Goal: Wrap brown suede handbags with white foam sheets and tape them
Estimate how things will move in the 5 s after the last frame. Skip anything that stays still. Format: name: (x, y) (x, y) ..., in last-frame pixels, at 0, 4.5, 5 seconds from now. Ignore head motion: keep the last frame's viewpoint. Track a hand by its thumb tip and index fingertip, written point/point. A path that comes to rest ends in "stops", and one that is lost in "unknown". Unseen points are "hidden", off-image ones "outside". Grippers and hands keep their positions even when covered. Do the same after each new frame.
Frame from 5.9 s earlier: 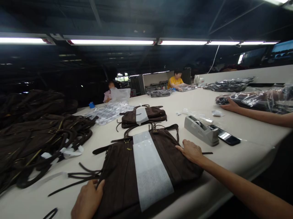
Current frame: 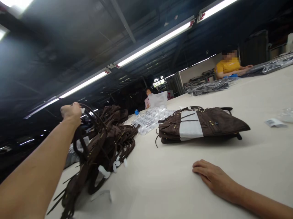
brown suede handbag: (89, 161) outside outside
right hand: (199, 174)/(192, 176) outside unknown

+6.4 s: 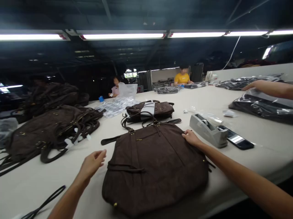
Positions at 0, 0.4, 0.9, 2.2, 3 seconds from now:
brown suede handbag: (155, 164) (155, 168) (152, 168) (146, 174) (151, 174)
left hand: (109, 152)/(107, 156) (116, 161)/(119, 159) (115, 173)/(117, 169) (115, 174)/(119, 170) (115, 173)/(113, 174)
right hand: (183, 134)/(185, 135) (179, 142)/(178, 141) (161, 141)/(159, 137) (115, 143)/(120, 146) (120, 158)/(129, 154)

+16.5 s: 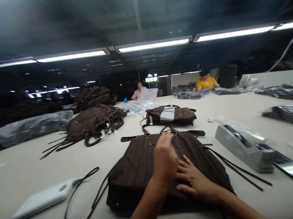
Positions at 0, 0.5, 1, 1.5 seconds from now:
left hand: (169, 145)/(174, 135) (164, 150)/(165, 150) (150, 154)/(149, 151) (167, 145)/(165, 145)
right hand: (180, 191)/(169, 175) (185, 187)/(177, 168) unknown

